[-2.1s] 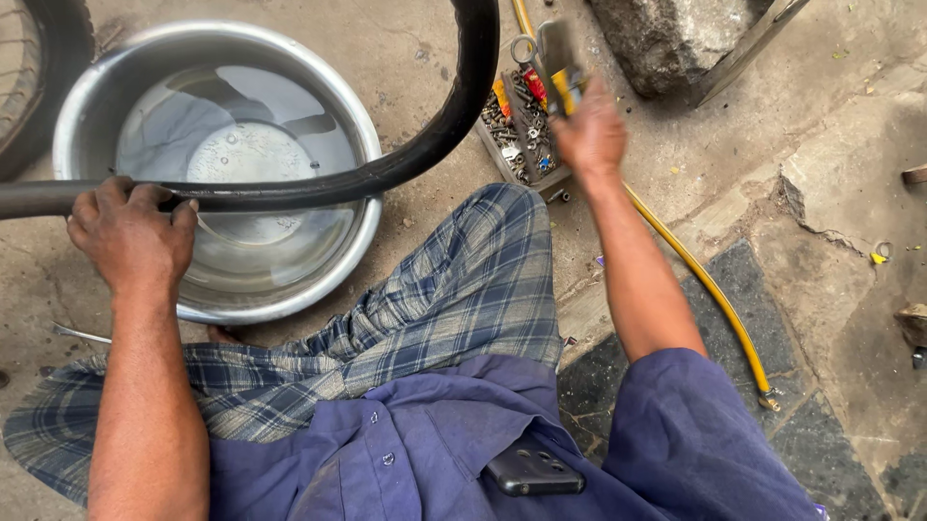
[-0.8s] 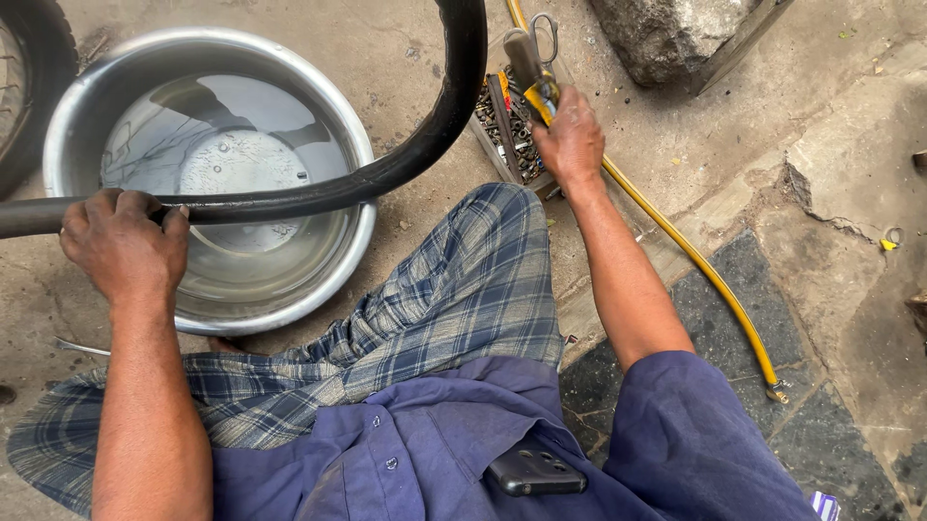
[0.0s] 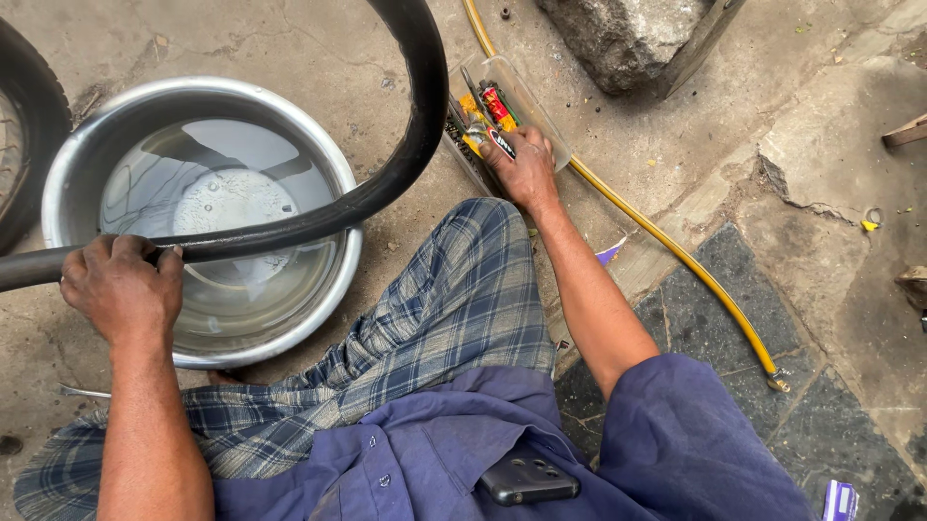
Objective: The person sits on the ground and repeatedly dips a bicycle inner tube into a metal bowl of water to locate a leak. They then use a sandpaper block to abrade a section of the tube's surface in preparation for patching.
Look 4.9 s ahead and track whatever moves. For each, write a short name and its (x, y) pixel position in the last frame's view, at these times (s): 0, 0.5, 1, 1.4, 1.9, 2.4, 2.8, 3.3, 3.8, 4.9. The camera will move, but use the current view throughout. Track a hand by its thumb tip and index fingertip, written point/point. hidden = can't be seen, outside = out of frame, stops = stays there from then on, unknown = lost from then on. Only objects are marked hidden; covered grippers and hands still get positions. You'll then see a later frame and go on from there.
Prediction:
black bicycle inner tube: (355, 205) (354, 207) (357, 207) (361, 204) (365, 204) (396, 176) (398, 154) (437, 123) (448, 133) (460, 153)
yellow printed packet: (484, 139) (480, 165) (478, 155) stops
left hand: (174, 262)/(151, 261) (172, 261)/(146, 261) (175, 261)/(149, 261) (179, 257)/(151, 255) (177, 256)/(152, 258) (183, 237)/(150, 232) (185, 231)/(150, 217) (185, 225)/(175, 211) (201, 218)/(199, 207) (208, 230)/(202, 219)
right hand: (482, 144)/(502, 136) (487, 131)/(503, 150) (496, 148)/(514, 143) (505, 118)/(491, 84) (533, 91)/(527, 81) (509, 123)/(509, 123) (499, 86)/(498, 90) (530, 93)/(542, 89) (571, 222)/(573, 215) (280, 180)/(283, 179)

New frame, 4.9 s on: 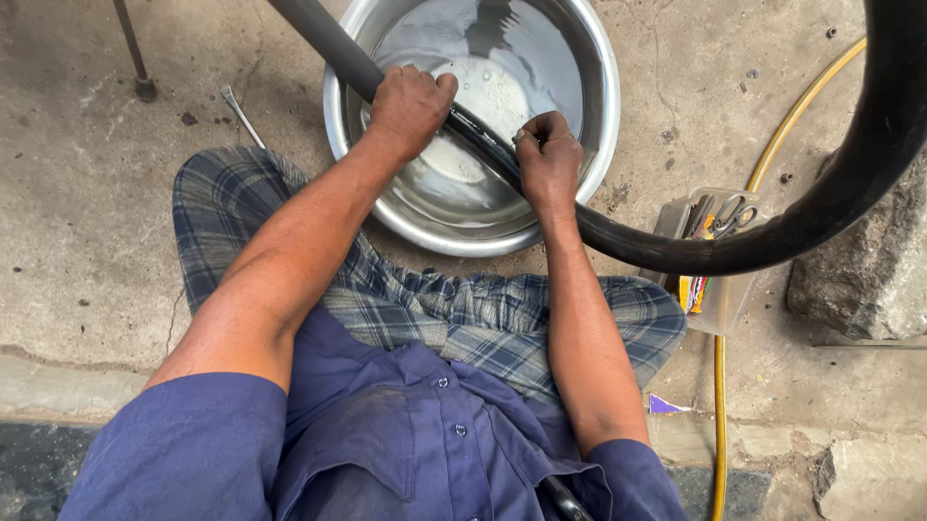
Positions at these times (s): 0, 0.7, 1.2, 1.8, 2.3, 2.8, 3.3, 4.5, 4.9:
black bicycle inner tube: (666, 255) (676, 258) (692, 226) (689, 222) (691, 220) (703, 219) (720, 180) (707, 157) (730, 95)
left hand: (427, 105)/(433, 94) (437, 94)/(440, 92) (447, 94)/(448, 90) (447, 94)/(447, 92) (445, 99)/(446, 92) (443, 101)/(446, 92) outside outside outside
right hand: (525, 135)/(527, 135) (536, 132)/(539, 131) (548, 115)/(552, 118) (541, 116)/(545, 120) (531, 117)/(537, 119) (546, 136)/(569, 117) (539, 144)/(564, 112) (508, 153)/(531, 124) (577, 189)/(609, 163)

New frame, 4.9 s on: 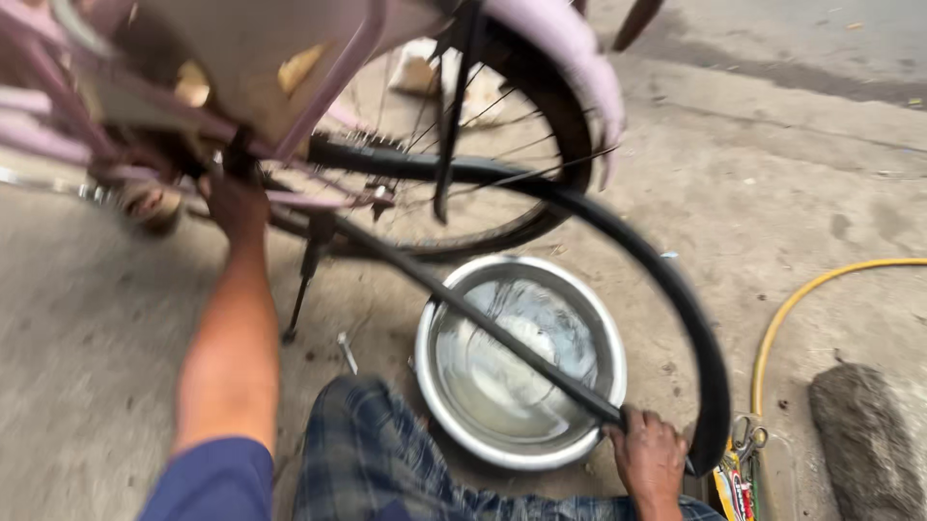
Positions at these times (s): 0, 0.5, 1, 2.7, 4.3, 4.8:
black bicycle inner tube: (702, 347) (715, 356) (711, 370) (587, 408) (670, 304) (730, 349)
left hand: (247, 152)/(226, 149) (280, 167)/(247, 164) (363, 242)/(345, 226) (453, 317)/(458, 315) unknown
right hand: (605, 421)/(627, 399) (634, 443)/(653, 419) (627, 453)/(651, 433) (614, 435)/(634, 430) (637, 398)/(639, 383) (626, 393)/(625, 375)

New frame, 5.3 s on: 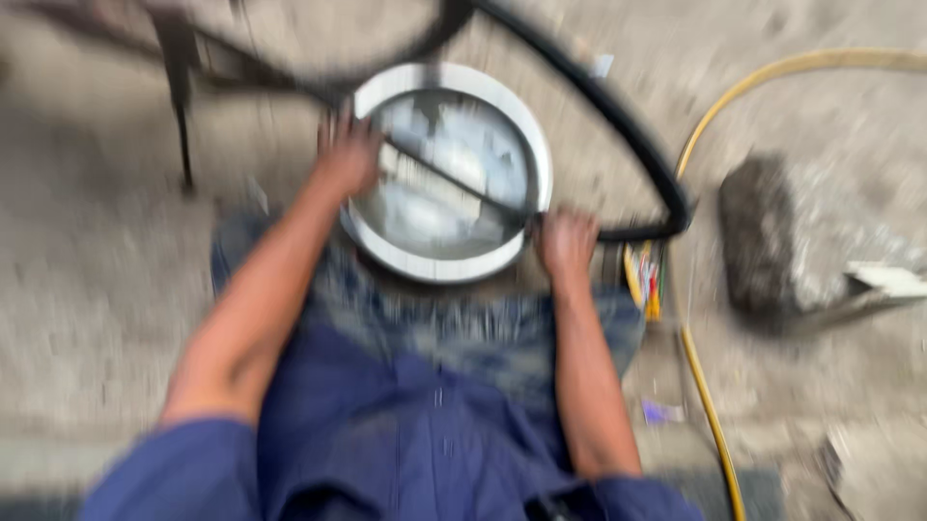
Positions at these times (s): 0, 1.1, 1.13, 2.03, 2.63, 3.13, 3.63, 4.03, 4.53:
black bicycle inner tube: (637, 233) (597, 249) (597, 248) (609, 257) (621, 228) (630, 197) (529, 206) (525, 208) (492, 203)
right hand: (531, 225)/(547, 220) (504, 229)/(509, 226) (504, 229)/(509, 226) (510, 227)/(523, 216) (485, 211)/(492, 185) (514, 211)/(517, 194) (546, 221)/(560, 205) (542, 224)/(556, 205) (525, 213)/(522, 204)

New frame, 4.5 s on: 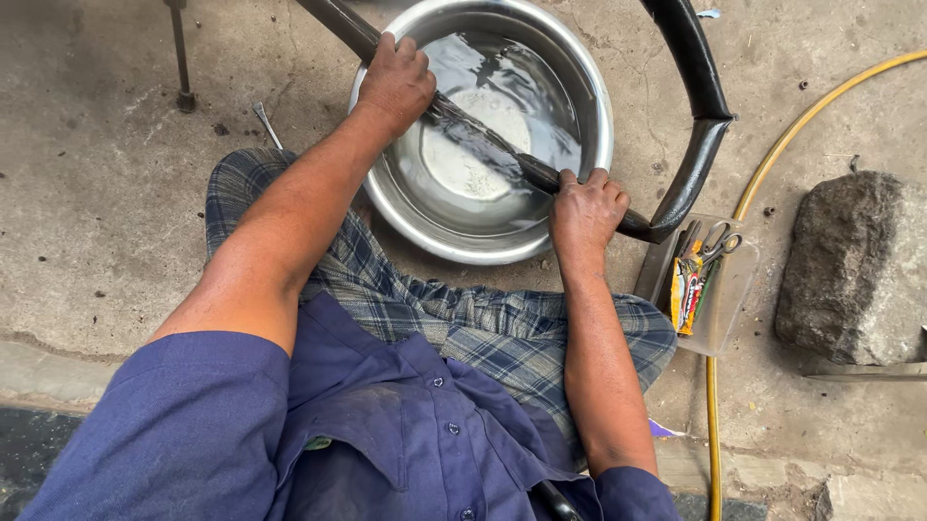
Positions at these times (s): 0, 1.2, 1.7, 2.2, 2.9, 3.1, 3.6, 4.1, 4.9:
black bicycle inner tube: (536, 171) (537, 171) (592, 207) (610, 208) (647, 218) outside (66, 18) (114, 152) (165, 220)
round metal bowl: (481, 127) (481, 127) (481, 127) (481, 127) (481, 127) (486, 132) (488, 128) (515, 125) (613, 75)
left hand: (411, 93)/(411, 85) (414, 86)/(418, 79) (410, 117)/(423, 80) (512, 213)/(532, 151) (567, 249)/(573, 193) outside outside outside outside
right hand: (572, 191)/(570, 179) (560, 192)/(572, 172) (671, 183)/(706, 195) (748, 211)/(729, 186) (639, 330)/(618, 274) (443, 239)/(447, 206) (410, 216)/(435, 205) (458, 221)/(483, 214) (552, 154)/(577, 151)

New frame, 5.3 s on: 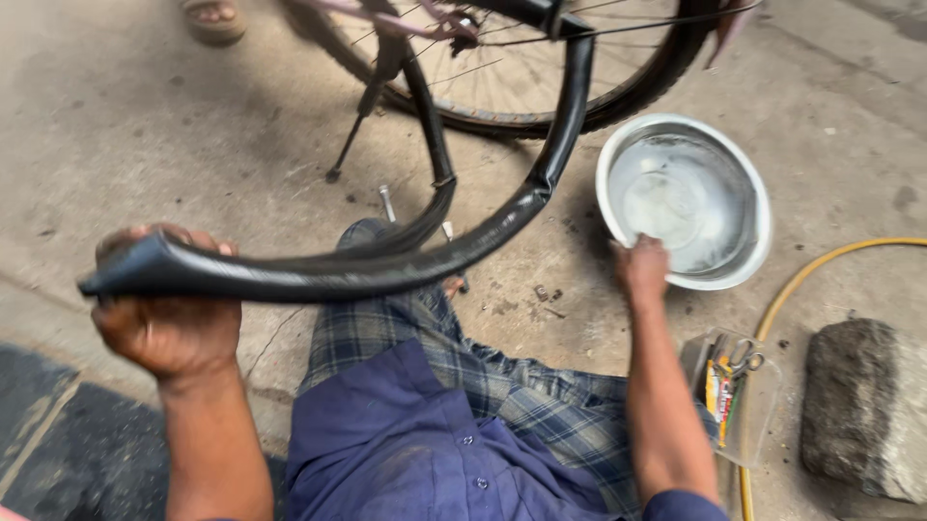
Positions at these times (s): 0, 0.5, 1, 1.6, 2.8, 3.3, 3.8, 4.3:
black bicycle inner tube: (362, 278) (618, 433) (603, 423) (404, 234) (539, 265) (703, 273) (692, 196) (622, 182)
left hand: (114, 297)/(152, 254) outside/(578, 480) (525, 484)/(550, 412) (257, 310)/(290, 315) (415, 335)/(413, 296) (486, 56)/(497, 1) outside (395, 135)/(382, 73)
right hand: (608, 233)/(633, 232) (657, 253)/(636, 239) (756, 361)/(683, 310) (524, 282)/(513, 251) (650, 260)/(600, 219) (702, 325)/(717, 308) (692, 251)/(724, 226) (625, 271)/(665, 253)

